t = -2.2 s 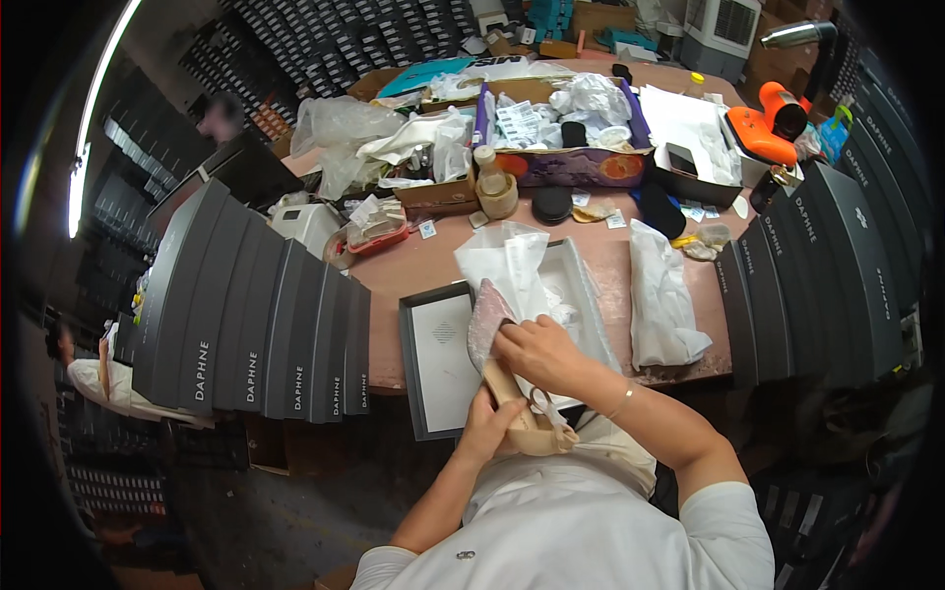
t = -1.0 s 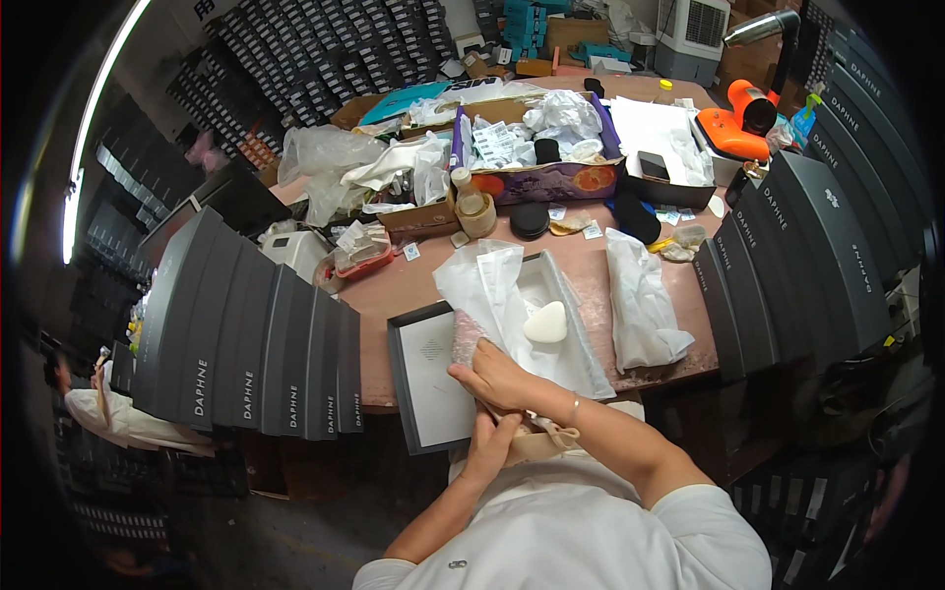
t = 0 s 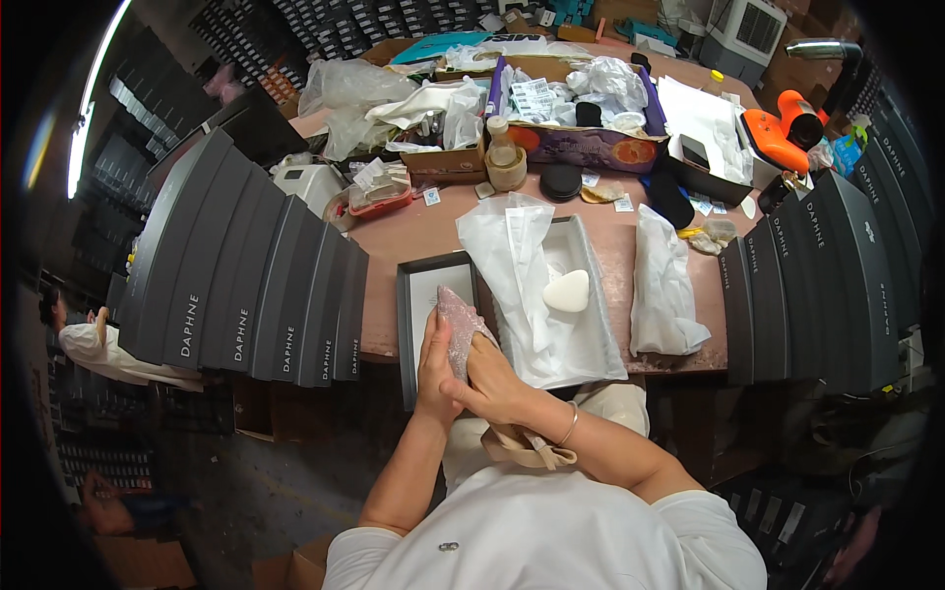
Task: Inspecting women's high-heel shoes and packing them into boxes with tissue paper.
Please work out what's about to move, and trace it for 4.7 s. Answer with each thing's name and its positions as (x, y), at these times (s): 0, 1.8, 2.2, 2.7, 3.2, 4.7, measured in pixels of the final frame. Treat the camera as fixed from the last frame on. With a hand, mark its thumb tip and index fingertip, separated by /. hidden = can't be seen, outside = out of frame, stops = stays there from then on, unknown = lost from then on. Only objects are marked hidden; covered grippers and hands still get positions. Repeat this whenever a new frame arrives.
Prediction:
pink glitter high-heel shoe: (472, 361) (486, 359) (489, 368) (477, 372) (510, 373) (449, 341)
white foam toe insert: (567, 292) (560, 293) (485, 346) (459, 345) hidden hidden
left hand: (443, 317)/(460, 300) (449, 333)/(504, 333) (464, 364)/(494, 352) (457, 351)/(488, 359) (490, 353)/(518, 348) (445, 322)/(484, 326)
right hand: (442, 392)/(449, 328) (571, 306)/(573, 292) (495, 375)/(494, 359) (557, 332)/(547, 321) (505, 333)/(490, 304) (511, 351)/(513, 279)

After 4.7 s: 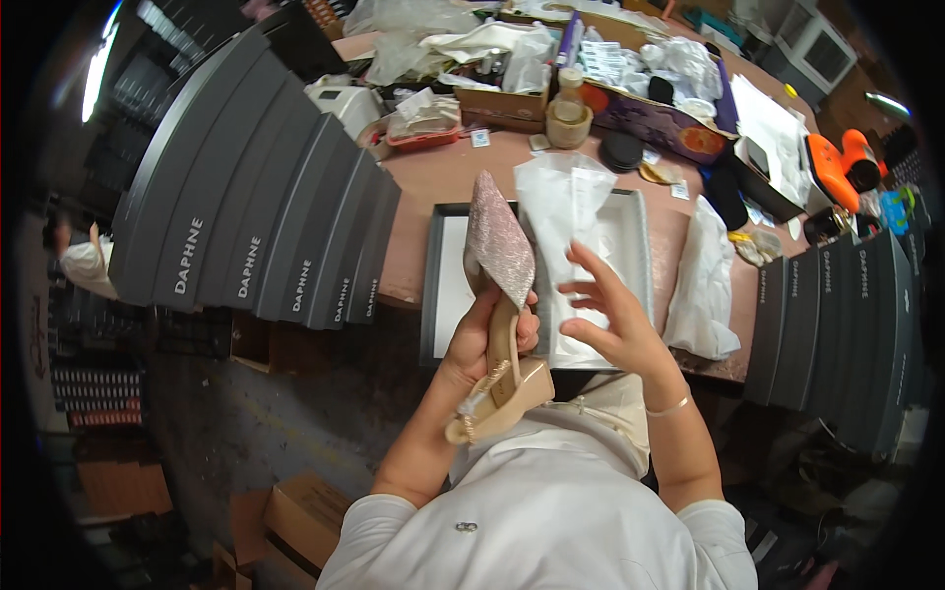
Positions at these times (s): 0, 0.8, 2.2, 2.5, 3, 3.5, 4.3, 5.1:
pink glitter high-heel shoe: (502, 310) (519, 310) (467, 262) stops
pink glitter high-heel shoe: hidden hidden (611, 312) (683, 268) (681, 282) (572, 327) (555, 332) (516, 311)
white tissue shoe bag: (703, 283) (703, 283) (548, 333) (563, 235) (599, 328) (623, 276) stops
white foam toe insert: hidden hidden hidden hidden (709, 308) (557, 291) (556, 304) (583, 287)
left hand: (488, 281)/(532, 294) (506, 287)/(515, 275) (468, 279)/(496, 290) (403, 220)/(437, 230) (584, 301)/(582, 286) (570, 351)/(585, 316) (564, 361)/(552, 309) (518, 323)/(522, 300)
right hand: (561, 329)/(574, 249) (586, 387)/(587, 338) (621, 320)/(631, 277) (699, 282)/(725, 268) (734, 303)/(729, 290) (578, 294)/(581, 261) (540, 340)/(558, 284) (584, 289)/(581, 254)

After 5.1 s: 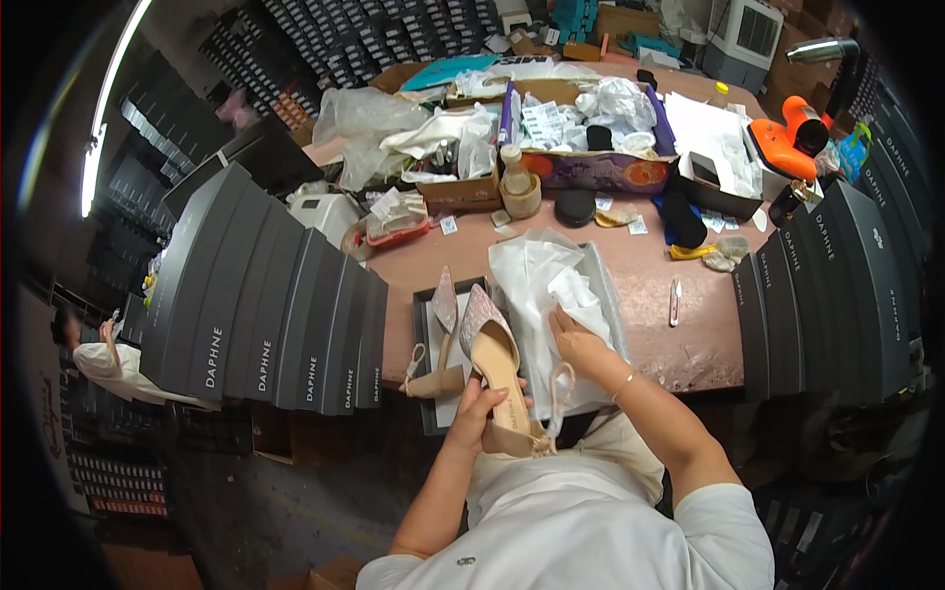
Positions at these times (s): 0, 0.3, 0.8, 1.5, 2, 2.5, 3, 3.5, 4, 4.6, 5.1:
pink glitter high-heel shoe: (499, 376) (512, 375) (498, 390) (502, 390) (512, 424) (532, 416) (521, 409) (520, 424) (520, 411) (515, 406) (513, 402)
white tissue shoe bag: (576, 317) (576, 317) (576, 317) (576, 317) (576, 317) (576, 317) (576, 317) (576, 317) (576, 317) (575, 317) (586, 346)
white foam toe insert: (556, 342) (564, 334) (564, 334) (564, 334) (562, 318) (525, 403) (511, 399) (508, 405) (509, 385) stops
left hand: (500, 386)/(504, 365) (505, 387)/(516, 368) (462, 331)/(475, 323) (460, 368)/(491, 357) (466, 391)/(520, 389) (495, 378)/(532, 372) (489, 404)/(526, 395) (510, 416)/(522, 401) (487, 389)/(527, 384) (482, 385)/(522, 383) (496, 391)/(528, 385)
right hand: (565, 343)/(554, 312) (483, 382)/(493, 342) (464, 398)/(467, 341) (460, 407)/(478, 378) (560, 315)/(562, 309) (541, 388)/(537, 382) (521, 423)/(520, 414) (540, 375)/(535, 363) (560, 374)/(548, 351) (563, 344)/(564, 317) (517, 380)/(523, 336)

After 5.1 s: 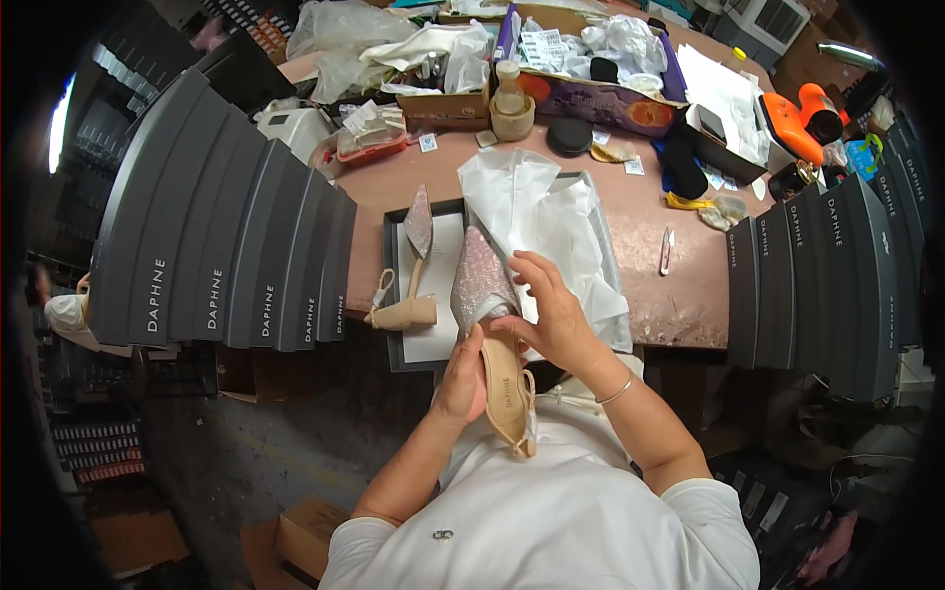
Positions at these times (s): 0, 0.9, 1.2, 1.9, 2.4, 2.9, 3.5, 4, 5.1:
pink glitter high-heel shoe: (495, 339) (568, 424) (562, 433) (552, 439) (555, 434) (552, 434) (539, 434) (533, 436) (557, 436)
left hand: (476, 325)/(510, 321) (552, 434)/(556, 400) (557, 441)/(539, 423) (565, 434)/(538, 427) (558, 432)/(539, 421) (555, 434)/(539, 425) (559, 415)/(542, 416) (539, 427)/(535, 418) (562, 437)/(539, 426)
right hand: (501, 314)/(512, 265) (565, 434)/(570, 420) (576, 450)/(574, 427) (565, 430)/(571, 423) (586, 400)/(572, 423) (582, 405)/(566, 424) (574, 416)/(563, 426) (553, 438)/(567, 427) (581, 445)/(572, 427)

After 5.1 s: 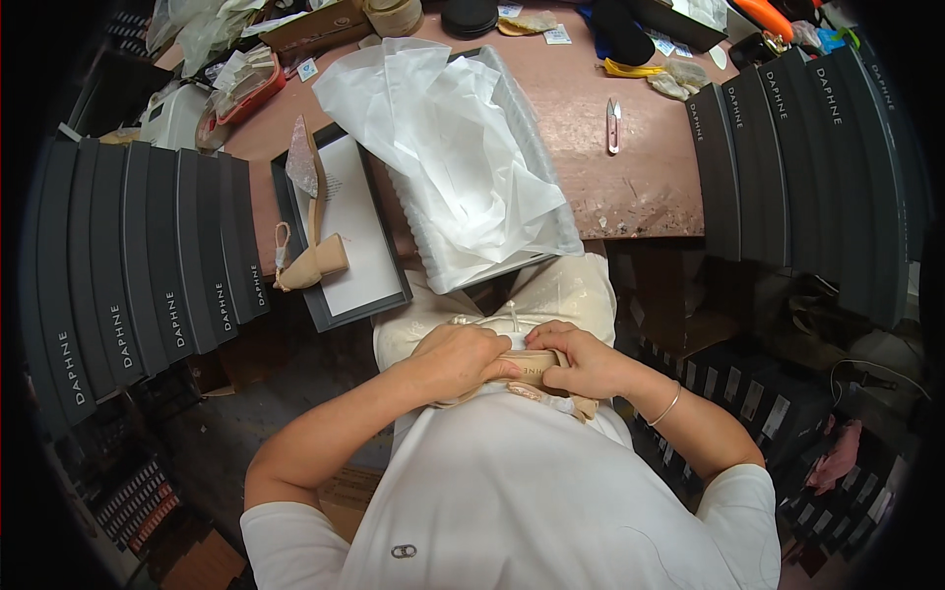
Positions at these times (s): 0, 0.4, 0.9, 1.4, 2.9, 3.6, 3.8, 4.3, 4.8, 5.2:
pink glitter high-heel shoe: (514, 370) (512, 370) (517, 357) (417, 211) (389, 245) (419, 212) (414, 216) (359, 180) (540, 133) (636, 155)
white tissue shoe bag: (391, 111) (391, 111) (391, 111) (391, 111) (391, 111) (391, 111) (391, 111) (391, 111) (391, 111) (351, 6)
white foam toe insert: hidden hidden hidden (388, 169) (355, 228) (418, 176) (403, 182) (341, 139) hidden hidden
left hand: (518, 372)/(491, 361) (531, 361)/(499, 352) (544, 337)/(514, 329) (408, 237)/(424, 211) (396, 264)/(419, 249) (396, 231)/(418, 229) (404, 237)/(417, 229) (322, 190)/(382, 180) (397, 141)/(357, 99) outside
right hand: (543, 377)/(531, 354) (539, 370)/(531, 352) (548, 358)/(528, 339) (467, 284)/(451, 238) (456, 273)/(443, 278) (446, 226)/(443, 216) (431, 220)/(437, 216) (503, 291)/(495, 207) (542, 267)/(533, 164) (687, 254)/(601, 207)

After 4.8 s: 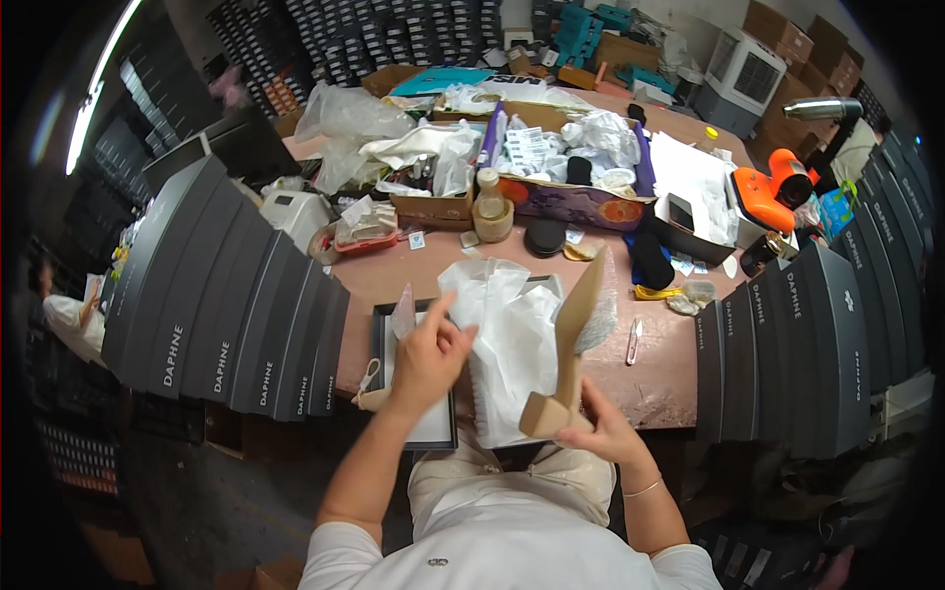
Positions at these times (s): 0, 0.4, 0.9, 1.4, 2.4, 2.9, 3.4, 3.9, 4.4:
pink glitter high-heel shoe: (396, 342) (396, 342) (396, 342) (396, 342) (396, 342) (396, 342) (400, 350) (435, 363) (497, 383)
pink glitter high-heel shoe: (571, 351) (632, 367) (581, 442) (502, 421) hidden hidden hidden hidden hidden
white tissue shoe bag: (484, 302) (478, 264) (484, 274) (470, 338) (634, 371) stops
white tissue shoe bag: (520, 361) (520, 361) (520, 361) (520, 361) (539, 361) (481, 403) (449, 489) (334, 402) (427, 368)
left hand: (483, 342)/(461, 303) (472, 206)/(477, 203) (448, 323)/(458, 308) (454, 412)/(493, 379) (535, 364)/(539, 354) (432, 412)/(452, 417) (411, 474)/(433, 471) (334, 382)/(321, 363) (410, 387)/(411, 363)
right hand: (559, 437)/(564, 370) (660, 432)/(604, 402) (652, 506)/(580, 466) (563, 451)/(521, 412) (605, 420)/(609, 394) (461, 434)/(461, 407) (382, 418)/(366, 386) (445, 406)/(444, 374) (561, 380)/(526, 377)

